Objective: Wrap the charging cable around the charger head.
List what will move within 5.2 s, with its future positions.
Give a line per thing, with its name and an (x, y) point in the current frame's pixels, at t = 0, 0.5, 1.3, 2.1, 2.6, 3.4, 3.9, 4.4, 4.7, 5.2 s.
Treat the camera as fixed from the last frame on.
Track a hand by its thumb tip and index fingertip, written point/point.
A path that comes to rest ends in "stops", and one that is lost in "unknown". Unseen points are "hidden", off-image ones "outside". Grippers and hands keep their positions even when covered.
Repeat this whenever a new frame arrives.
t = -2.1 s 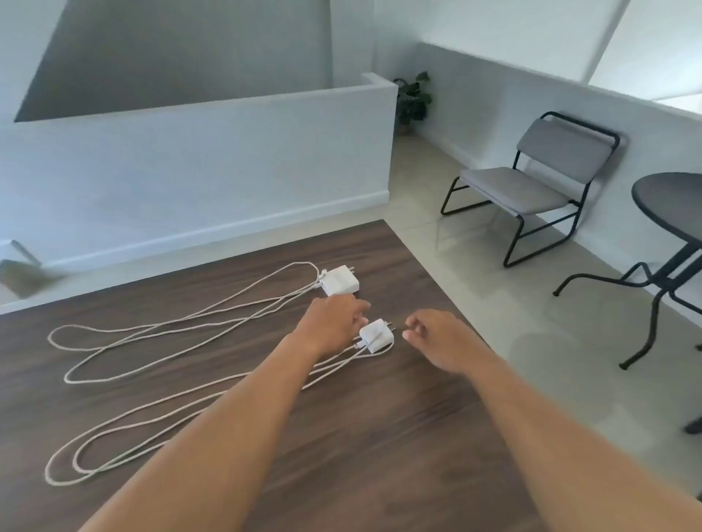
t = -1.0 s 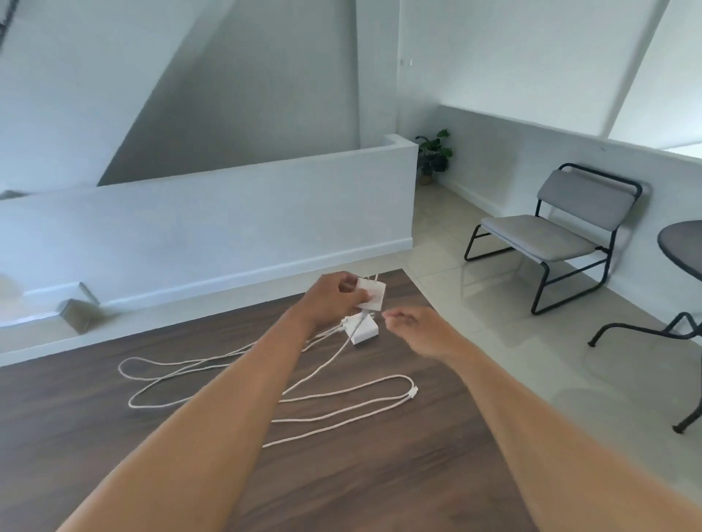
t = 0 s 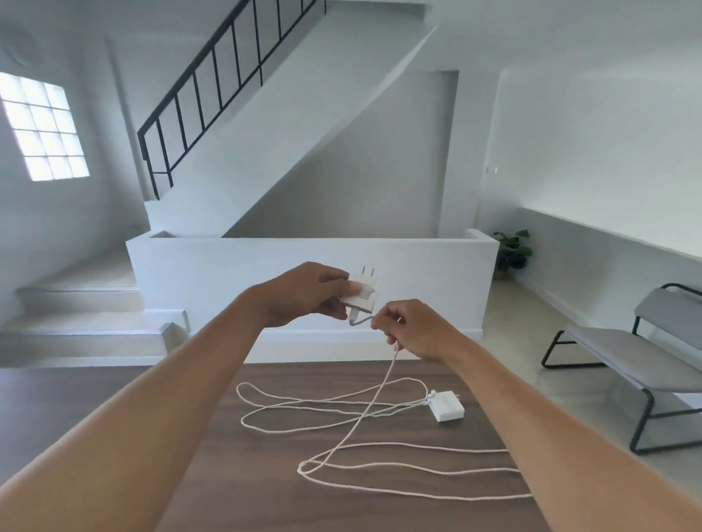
white charger with cable: (360, 294) (325, 342) (331, 312) (359, 358) (353, 363) (362, 324) (375, 326) (354, 374) (341, 359) (344, 333)
left hand: (358, 287)/(356, 304) (324, 336)/(320, 348) (334, 306)/(330, 322) (353, 353)/(364, 357) (355, 358)/(345, 373) (359, 318)/(365, 334) (367, 319)/(374, 332) (355, 364)/(342, 379) (342, 355)/(333, 361) (342, 330)/(336, 342)
right hand: (371, 320)/(375, 332) (353, 305)/(358, 315) (350, 338)/(340, 333) (375, 346)/(377, 356) (367, 329)/(366, 341) (377, 338)/(364, 327) (383, 358)/(376, 364) (376, 332)/(376, 339) (354, 322)/(358, 336) (358, 319)/(357, 332)

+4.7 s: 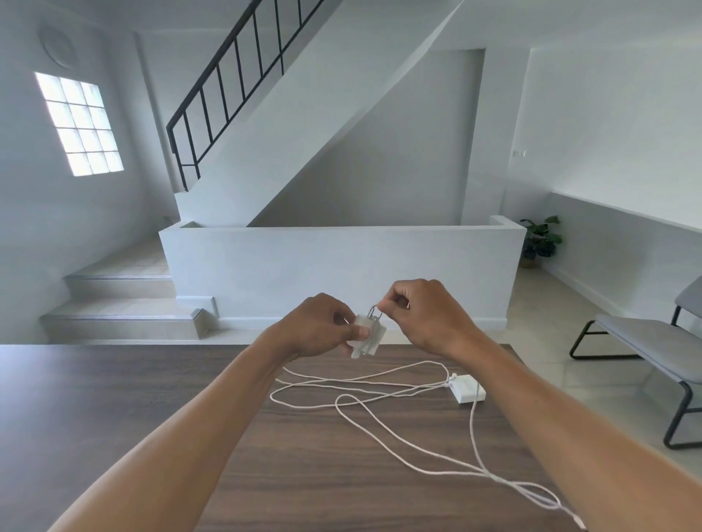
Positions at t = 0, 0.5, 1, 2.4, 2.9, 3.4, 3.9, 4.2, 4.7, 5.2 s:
white charger with cable: (366, 335) (369, 310) (370, 318) (362, 303) (367, 303) (355, 297) (375, 302) (378, 292) (372, 290) (357, 297)
left hand: (367, 330)/(359, 337) (367, 308)/(361, 319) (368, 296)/(379, 312) (346, 304)/(355, 296) (349, 298)/(356, 296) (345, 295)/(344, 288) (359, 300)/(368, 294) (357, 288)/(375, 289) (353, 283)/(371, 293) (357, 286)/(355, 290)
right hand: (379, 300)/(383, 313) (383, 297)/(382, 309) (383, 305)/(374, 303) (374, 305)/(354, 308) (364, 311)/(376, 346) (364, 320)/(360, 332) (382, 275)/(380, 282) (392, 292)/(383, 302) (356, 314)/(360, 336) (360, 310)/(363, 324)

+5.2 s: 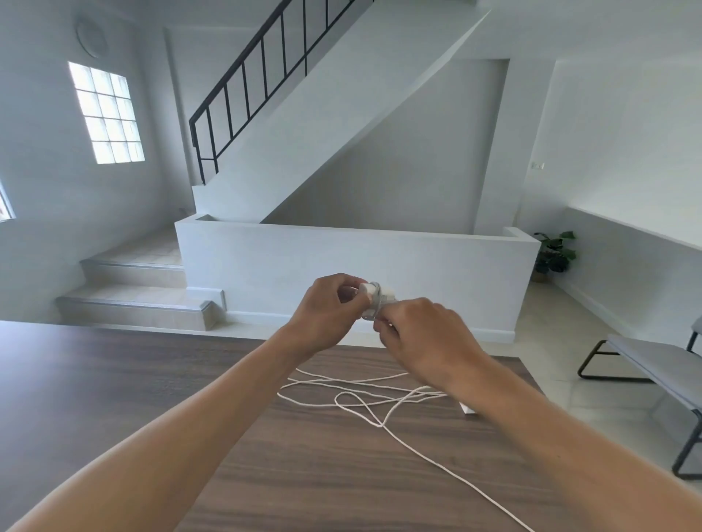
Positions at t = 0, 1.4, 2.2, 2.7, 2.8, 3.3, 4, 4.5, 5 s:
white charger with cable: (375, 299) (366, 301) (387, 334) (371, 289) (366, 292) (367, 309) (377, 294) (369, 293) (368, 296)
left hand: (376, 288)/(372, 292) (356, 292)/(357, 292) (372, 323)/(380, 319) (354, 284)/(372, 291) (350, 285)/(356, 289) (356, 301)/(358, 301) (359, 285)/(379, 293) (351, 287)/(364, 293) (354, 294)/(367, 278)
right hand: (378, 312)/(380, 326) (361, 321)/(365, 338) (384, 296)/(389, 306) (374, 318)/(367, 327) (374, 316)/(370, 328) (379, 287)/(380, 295) (383, 307)/(392, 335) (370, 314)/(382, 343) (378, 317)/(383, 338)

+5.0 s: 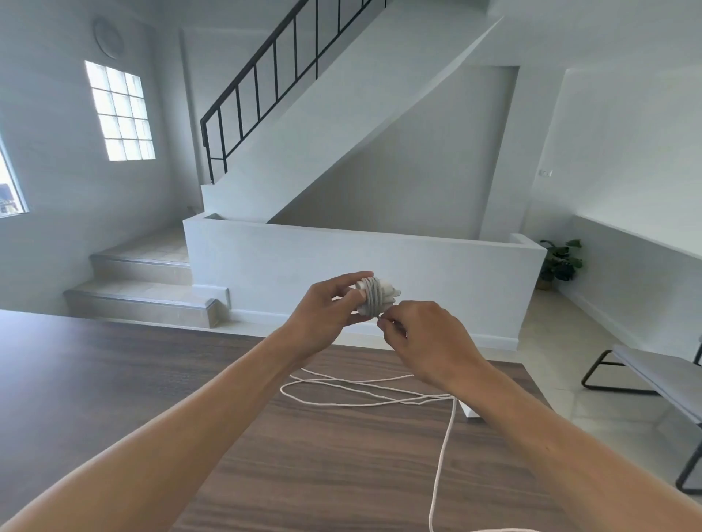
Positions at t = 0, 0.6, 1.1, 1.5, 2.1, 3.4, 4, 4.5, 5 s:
white charger with cable: (375, 296) (375, 302) (381, 324) (370, 284) (362, 290) (371, 291) (356, 297) (374, 319) (376, 295)
left hand: (361, 294)/(374, 279) (357, 305)/(378, 289) (369, 315)/(382, 309) (354, 278)/(376, 274) (345, 288)/(360, 274) (357, 285)/(372, 276) (347, 292)/(358, 278) (360, 311)/(378, 304) (359, 291)/(376, 285)
right hand: (384, 316)/(389, 337) (393, 306)/(390, 315) (388, 298)/(388, 303) (383, 297)/(390, 321) (375, 313)/(372, 324) (383, 302)/(394, 335) (376, 311)/(374, 323) (388, 288)/(386, 296) (383, 318)/(378, 332)

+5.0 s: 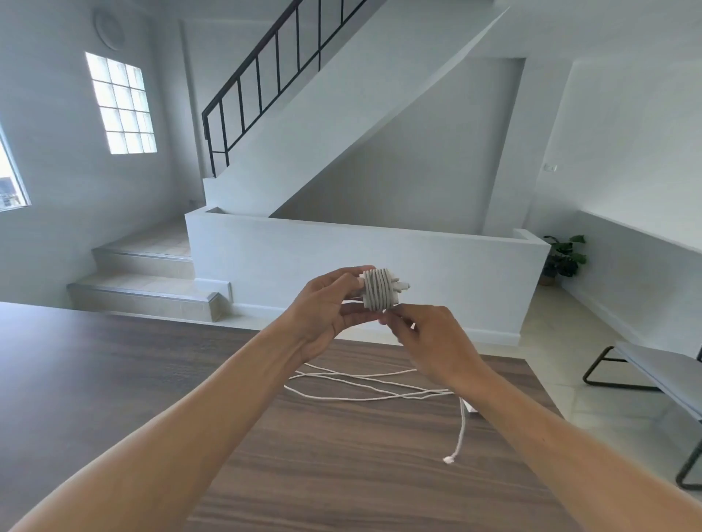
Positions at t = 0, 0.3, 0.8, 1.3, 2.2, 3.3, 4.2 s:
white charger with cable: (380, 290) (373, 294) (381, 320) (389, 335) (383, 317) (388, 330) (386, 325)
left hand: (362, 285)/(380, 280) (359, 288)/(371, 283) (375, 312)/(389, 300) (376, 327)/(395, 320) (372, 307)/(379, 301) (373, 325)/(389, 320) (375, 321)/(386, 303)
right hand: (387, 312)/(381, 327) (381, 324)/(387, 346) (393, 299)/(395, 312) (399, 301)/(397, 312) (383, 348)/(404, 372) (399, 351)/(397, 378) (401, 346)/(395, 337)

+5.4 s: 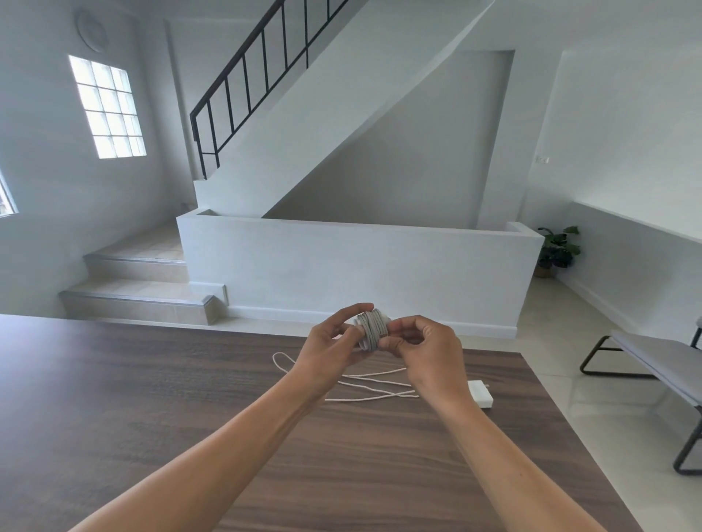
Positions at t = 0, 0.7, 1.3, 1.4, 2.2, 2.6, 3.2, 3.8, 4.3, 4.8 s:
white charger with cable: (372, 329) (378, 323) (381, 313) (380, 314) (376, 315) (378, 312) (378, 325) stops
left hand: (361, 332)/(376, 309) (367, 327)/(380, 305) (368, 317)/(379, 296) (369, 317)/(379, 296) (364, 316)/(376, 297) (366, 312)/(378, 294) (368, 323)/(380, 305) stops
right hand: (377, 341)/(386, 331) (382, 336)/(389, 335) (402, 319)/(400, 320) (402, 318)/(399, 314) (404, 321)/(394, 320) (401, 322)/(394, 313) (410, 330)/(398, 321) (411, 323)/(399, 323) (407, 328)/(396, 325) (400, 330)/(396, 317)

